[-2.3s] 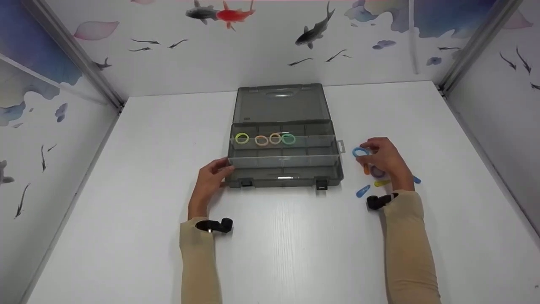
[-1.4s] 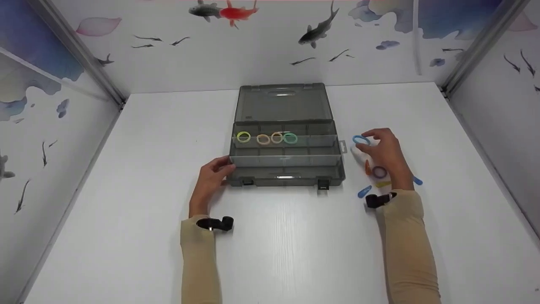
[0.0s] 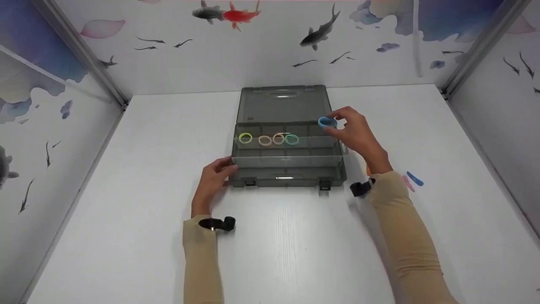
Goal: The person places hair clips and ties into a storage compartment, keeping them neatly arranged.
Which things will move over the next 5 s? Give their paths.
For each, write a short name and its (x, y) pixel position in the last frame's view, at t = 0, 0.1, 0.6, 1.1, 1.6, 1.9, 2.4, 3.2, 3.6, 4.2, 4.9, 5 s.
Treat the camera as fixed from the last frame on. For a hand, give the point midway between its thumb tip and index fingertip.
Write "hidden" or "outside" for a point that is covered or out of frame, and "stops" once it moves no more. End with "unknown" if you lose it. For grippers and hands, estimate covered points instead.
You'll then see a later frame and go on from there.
blue hair tie: (327, 122) (325, 121) (313, 119) (308, 127) (309, 128) (309, 128) (307, 128) (312, 138) stops
right hand: (330, 126) (326, 125) (315, 123) (310, 129) (311, 129) (311, 130) (310, 130) (325, 126) (338, 130) (373, 144) (379, 172) (379, 172)

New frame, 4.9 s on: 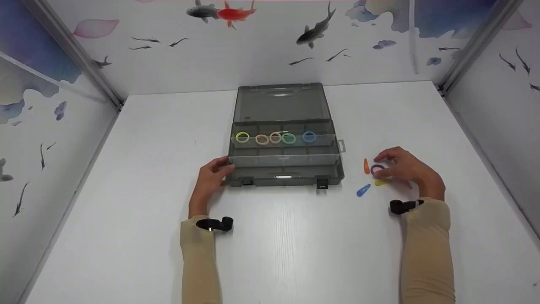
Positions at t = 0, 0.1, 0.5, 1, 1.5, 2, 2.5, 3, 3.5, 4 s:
purple hair tie: (378, 170) (378, 169) (380, 167) (379, 165) (378, 163) (375, 158) (366, 148) (349, 128) (329, 121) (325, 123)
right hand: (376, 170) (377, 169) (378, 168) (379, 167) (378, 166) (375, 159) (366, 149) (351, 132) (331, 125) (327, 127)

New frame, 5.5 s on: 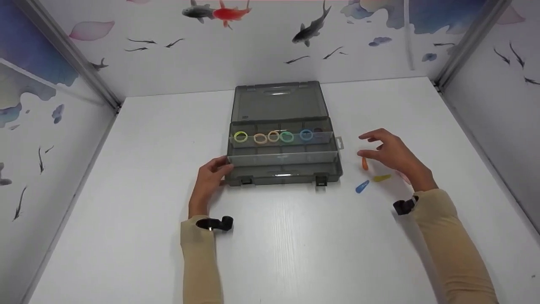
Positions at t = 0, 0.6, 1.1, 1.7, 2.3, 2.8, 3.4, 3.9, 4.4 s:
orange hair clip: (364, 163) (364, 163) (365, 162) (363, 160) (350, 142) (316, 133) (283, 136) (256, 143) (239, 146)
right hand: (362, 147) (367, 162) (366, 164) (365, 159) (353, 143) (319, 135) (286, 138) (259, 143) (243, 147)

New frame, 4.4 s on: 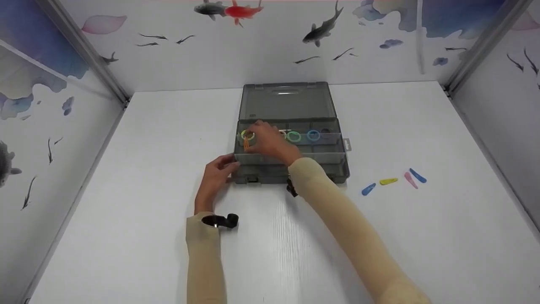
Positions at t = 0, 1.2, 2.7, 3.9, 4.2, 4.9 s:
orange hair clip: (246, 144) (254, 153) stops
blue hair clip: (369, 189) (369, 189) (369, 189) (369, 188) (367, 184) (341, 158)
right hand: (250, 145) (267, 148) (366, 181) (373, 191) (371, 186) (344, 160)

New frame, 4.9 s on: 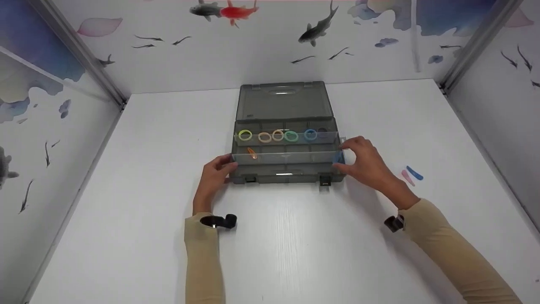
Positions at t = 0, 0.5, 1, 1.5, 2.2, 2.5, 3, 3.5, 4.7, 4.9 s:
blue hair clip: (337, 156) (303, 148) (279, 140) (266, 144) (261, 150) stops
right hand: (341, 158) (307, 149) (282, 143) (269, 147) (266, 150) (268, 150) (288, 149) (339, 149) (417, 171) (416, 172)

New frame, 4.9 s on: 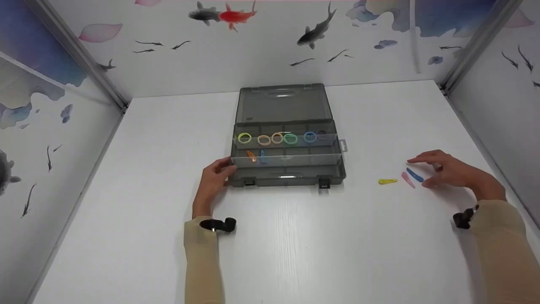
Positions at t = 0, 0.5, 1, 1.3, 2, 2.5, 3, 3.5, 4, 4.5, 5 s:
blue hair clip: (415, 175) (415, 175) (415, 175) (415, 175) (413, 174) (411, 173) (420, 174) (428, 175) stops
right hand: (416, 174) (414, 176) (415, 175) (418, 172) (413, 175) (411, 174) (409, 173) (423, 170) (428, 178) stops

